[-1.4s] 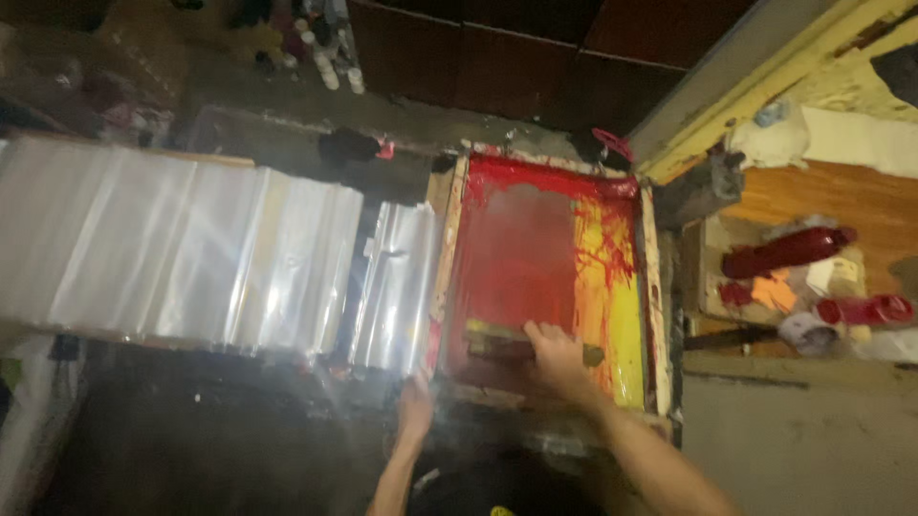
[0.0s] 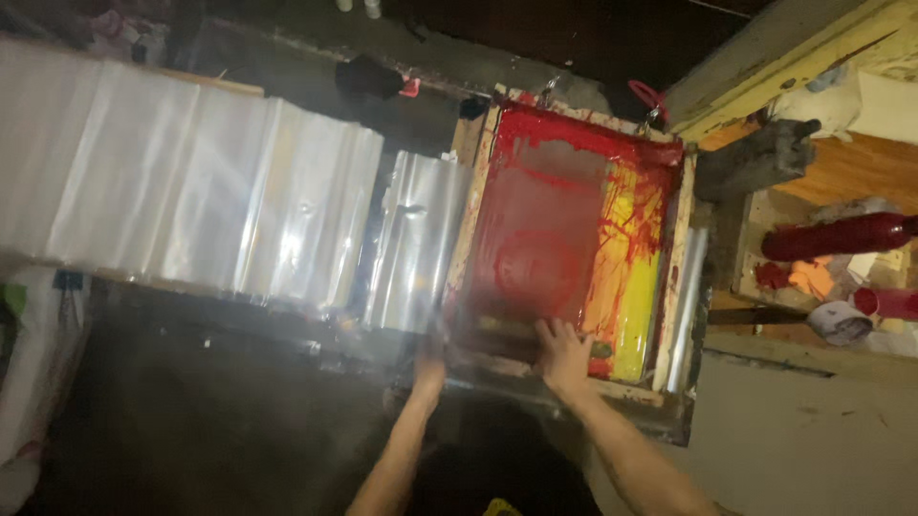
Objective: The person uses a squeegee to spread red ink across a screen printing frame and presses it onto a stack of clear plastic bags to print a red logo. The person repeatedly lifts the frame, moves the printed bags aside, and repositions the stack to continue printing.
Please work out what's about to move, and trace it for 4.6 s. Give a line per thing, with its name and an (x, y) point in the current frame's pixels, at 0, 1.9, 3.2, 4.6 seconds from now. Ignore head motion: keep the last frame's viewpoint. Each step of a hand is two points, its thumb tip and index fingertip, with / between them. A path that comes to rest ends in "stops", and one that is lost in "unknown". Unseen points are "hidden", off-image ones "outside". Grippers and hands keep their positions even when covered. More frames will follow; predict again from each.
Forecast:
wooden squeegee: (542, 341) outside (878, 63) (573, 259)
wooden screen printing frame: (571, 251) (731, 79) (782, 174) (561, 247)
clear plastic bag with red logo: hidden (569, 270) (267, 308) hidden
small stack of clear plastic bags: (416, 244) (416, 244) (532, 272) (406, 242)
left hand: (439, 322)/(434, 326) (547, 261)/(553, 263) (554, 427)/(550, 407) (463, 361)/(449, 344)
right hand: (539, 365)/(540, 325) (899, 3)/outside (848, 131)/outside (567, 272)/(569, 245)

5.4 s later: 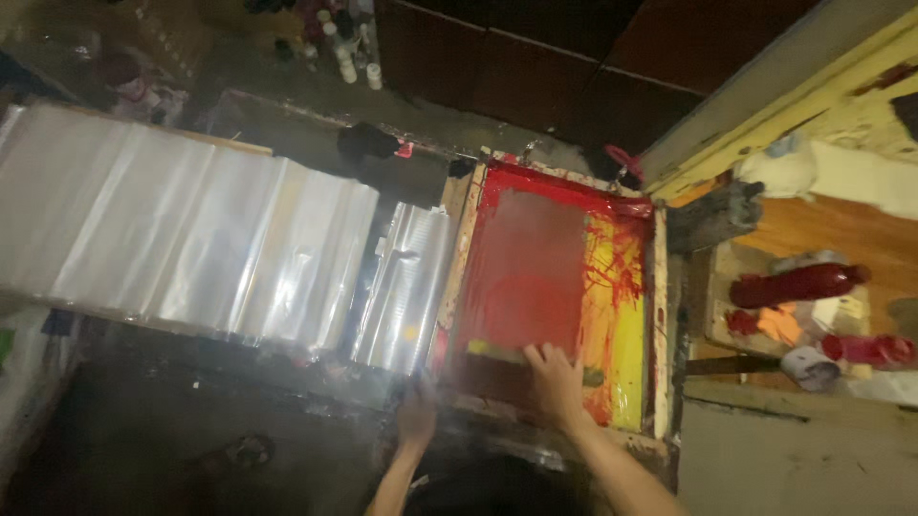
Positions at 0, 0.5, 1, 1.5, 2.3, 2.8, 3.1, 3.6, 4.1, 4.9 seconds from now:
wooden squeegee: (535, 365) (534, 334) (552, 211) (522, 381) (548, 353) (712, 173) (753, 75) (744, 44) (717, 97) (545, 344)
wooden screen printing frame: (552, 301) (551, 296) (549, 294) (546, 289) (558, 297) (631, 208) (635, 153) (691, 144) (665, 195) (547, 287)
clear plastic bag with red logo: hidden hidden hidden hidden hidden (516, 317) (515, 323) (530, 308) (358, 274) (281, 323)
left hand: (425, 380)/(415, 365) (423, 387)/(422, 371) (423, 376)/(427, 381) (427, 377)/(425, 370) (418, 372)/(432, 355) (384, 214)/(394, 198) (389, 234)/(390, 214) (557, 306)/(545, 298) (158, 283)/(143, 255) (448, 403)/(433, 381)
right hand: (536, 362)/(532, 342) (536, 345)/(533, 317) (541, 235)/(553, 201) (522, 394)/(516, 362) (541, 361)/(546, 333) (720, 224)/(748, 172) (739, 121)/(790, 73) (743, 88)/(798, 57) (716, 144)/(764, 110) (543, 352)/(539, 328)

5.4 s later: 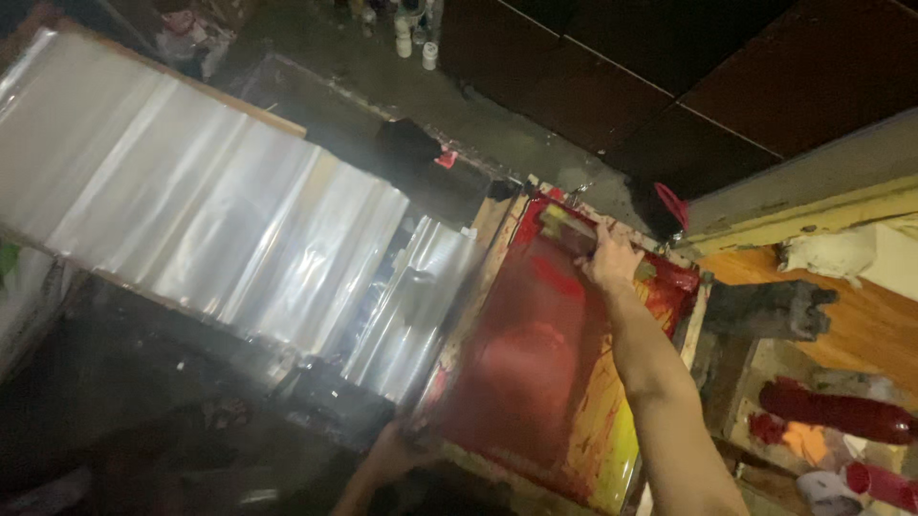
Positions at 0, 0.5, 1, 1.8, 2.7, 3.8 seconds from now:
wooden squeegee: (597, 245) (529, 412) (564, 302) (711, 428) outside (884, 198)
wooden screen printing frame: (559, 351) (553, 350) (554, 334) (639, 373) (777, 259) (787, 289)
clear plastic bag with red logo: hidden hidden hidden outside outside (259, 325)
left hand: (444, 453)/(439, 421) (445, 452)/(418, 419) (440, 428)/(411, 394) (476, 339)/(478, 319) (532, 378)/(552, 383) (95, 324)/(27, 329)
right hand: (577, 263)/(600, 233) (520, 434)/(531, 401) (558, 320)/(567, 293) (704, 465)/(748, 432) (901, 239)/outside (870, 203)/outside

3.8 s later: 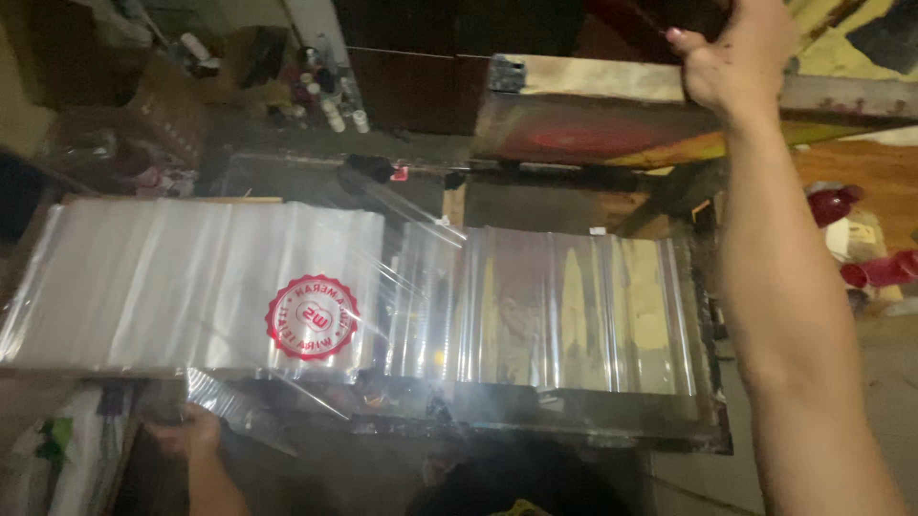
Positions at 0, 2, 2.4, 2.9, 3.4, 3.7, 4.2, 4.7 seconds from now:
wooden squeegee: (674, 22) hidden (677, 67) (664, 56) (675, 43) (669, 65) (564, 278) (544, 222)
wooden screen printing frame: (660, 112) (649, 97) (672, 153) (675, 148) (664, 137) (672, 151) (562, 270) (556, 273)
clear plastic bag with red logo: (311, 318) (288, 183) (318, 202) (318, 202) (318, 202) (318, 202) hidden hidden
left hand: (183, 402)/(133, 422) (328, 267)/(320, 239) (495, 352)/(490, 321) (574, 386)/(583, 363) (621, 400)/(635, 380) (585, 348)/(581, 339) (495, 390)/(478, 371) (489, 393)/(479, 377)
right hand: (670, 29)/outside (726, 45)/(755, 32) (686, 99)/(723, 54) (674, 104)/(708, 60) (673, 87)/(708, 44) (681, 123)/(707, 76) (563, 285)/(557, 268) (549, 231)/(541, 216)

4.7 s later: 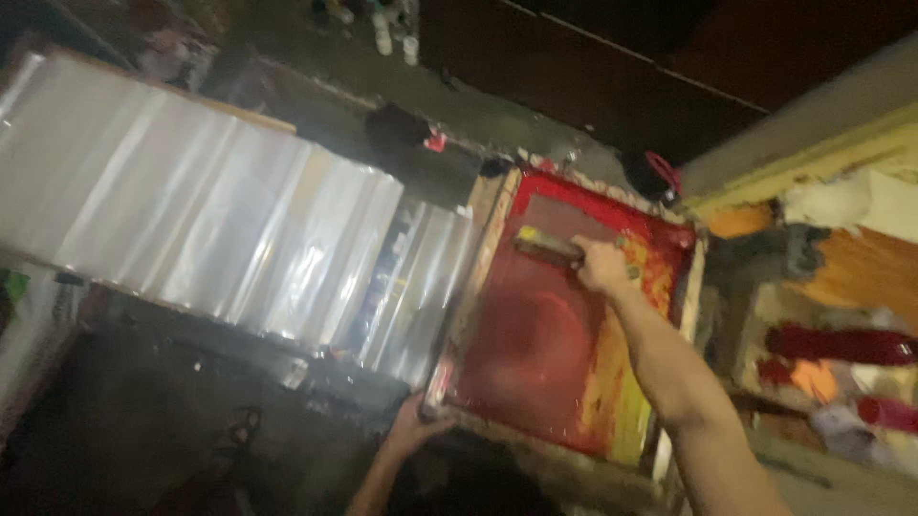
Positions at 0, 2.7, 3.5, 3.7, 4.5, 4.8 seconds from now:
wooden squeegee: (574, 255) (907, 129) (872, 148) (846, 148) (867, 118) (861, 107)
wooden screen printing frame: (568, 318) (797, 237) (787, 275) (779, 270) (776, 240) (782, 223)
clear plastic bag with red logo: hidden (554, 360) (402, 471) (267, 398) (329, 378) hidden
small stack of clear plastic bags: (420, 290) (420, 290) (420, 290) (420, 290) (535, 331) (543, 331)
left hand: (455, 422)/(450, 399) (426, 243)/(438, 234) (251, 270)/(269, 244) (117, 266)/(86, 246) (549, 463)/(561, 443) (487, 395)/(469, 355)
right hand: (575, 268)/(572, 248) (896, 201)/outside (847, 218)/outside (826, 218)/outside (839, 191)/outside (842, 175)/outside

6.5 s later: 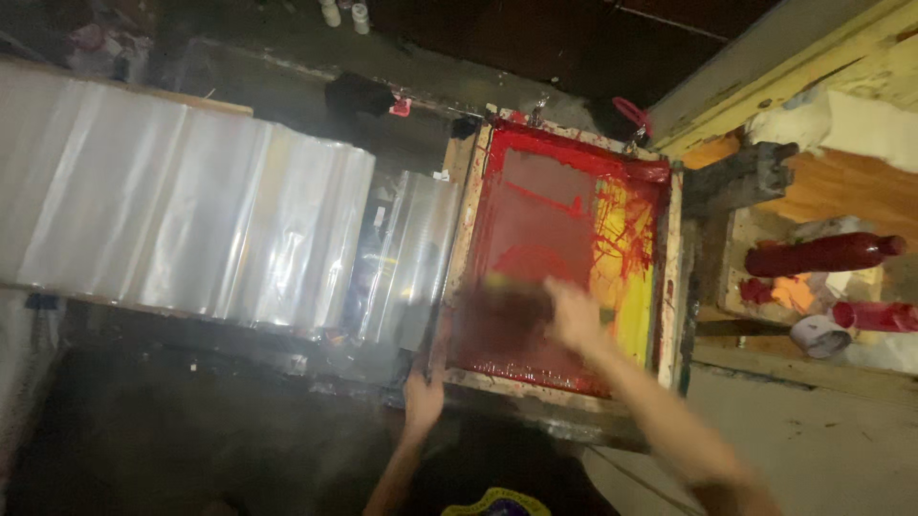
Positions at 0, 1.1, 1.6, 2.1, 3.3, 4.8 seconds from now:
wooden squeegee: (548, 301) (553, 336) (549, 196) (696, 265) (828, 56) (782, 100)
wooden screen printing frame: (567, 265) (562, 273) (558, 266) (629, 241) (743, 142) (720, 202)
clear plastic bag with red logo: hidden hidden hidden (559, 340) (466, 295) (201, 231)
small stack of clear plastic bags: (409, 261) (409, 261) (409, 261) (409, 261) (409, 261) (545, 293)
left hand: (438, 354)/(433, 348) (431, 364)/(430, 350) (427, 351)/(428, 358) (461, 272)/(474, 270) (257, 237)/(255, 219) (490, 355)/(487, 301)
right hand: (541, 322)/(546, 274) (548, 360)/(559, 327) (537, 219)/(552, 189) (713, 302)/(741, 273) (829, 59)/(879, 51) (774, 174)/(840, 127)

